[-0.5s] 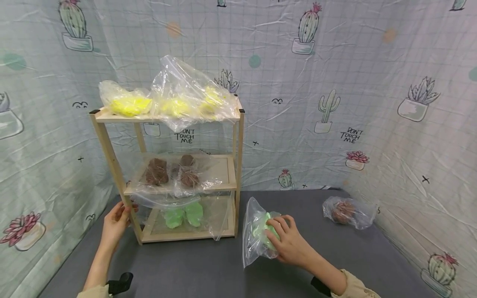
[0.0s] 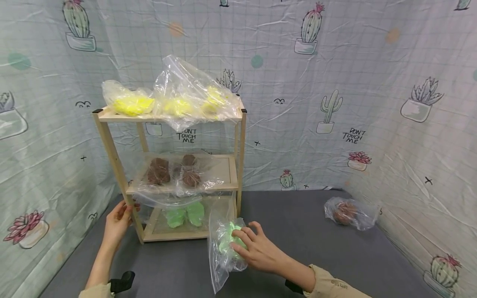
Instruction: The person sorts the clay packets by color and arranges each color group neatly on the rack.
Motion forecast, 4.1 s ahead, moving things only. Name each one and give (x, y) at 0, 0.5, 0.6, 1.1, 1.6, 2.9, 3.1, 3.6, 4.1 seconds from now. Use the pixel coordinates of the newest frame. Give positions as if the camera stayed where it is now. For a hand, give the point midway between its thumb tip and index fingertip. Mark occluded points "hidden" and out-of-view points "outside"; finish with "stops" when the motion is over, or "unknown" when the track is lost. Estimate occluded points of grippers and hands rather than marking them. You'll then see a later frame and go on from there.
green clay in clear plastic bag: (230, 243) (214, 222) (214, 218) (214, 208) (218, 209) (220, 213) stops
right hand: (234, 247) (212, 229) (212, 225) (212, 213) (212, 218) (216, 229) (221, 230) (247, 223) (292, 213)

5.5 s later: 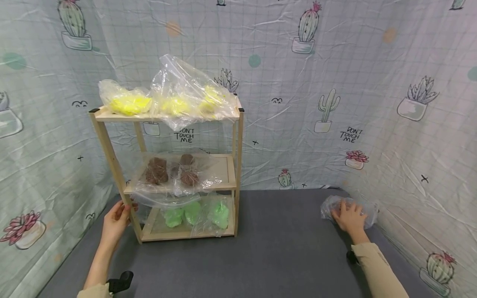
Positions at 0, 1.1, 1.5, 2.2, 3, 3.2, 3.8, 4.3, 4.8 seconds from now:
brown clay in clear plastic bag: (345, 211) (342, 212) (339, 209) (324, 204) (296, 197) (283, 195) (231, 187) (209, 163) (207, 154)
right hand: (337, 208) (335, 216) (334, 213) (322, 209) (296, 208) (284, 207) (226, 201) (198, 172) (196, 156)

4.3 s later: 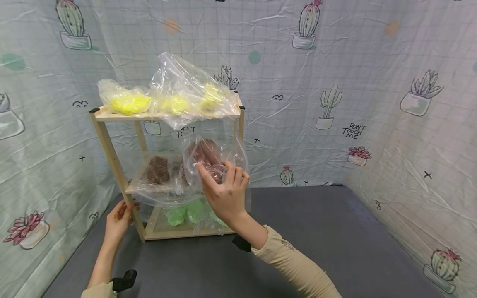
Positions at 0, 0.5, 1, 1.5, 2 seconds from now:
right hand: (199, 170) (197, 155) (206, 154) (209, 157) (207, 162)

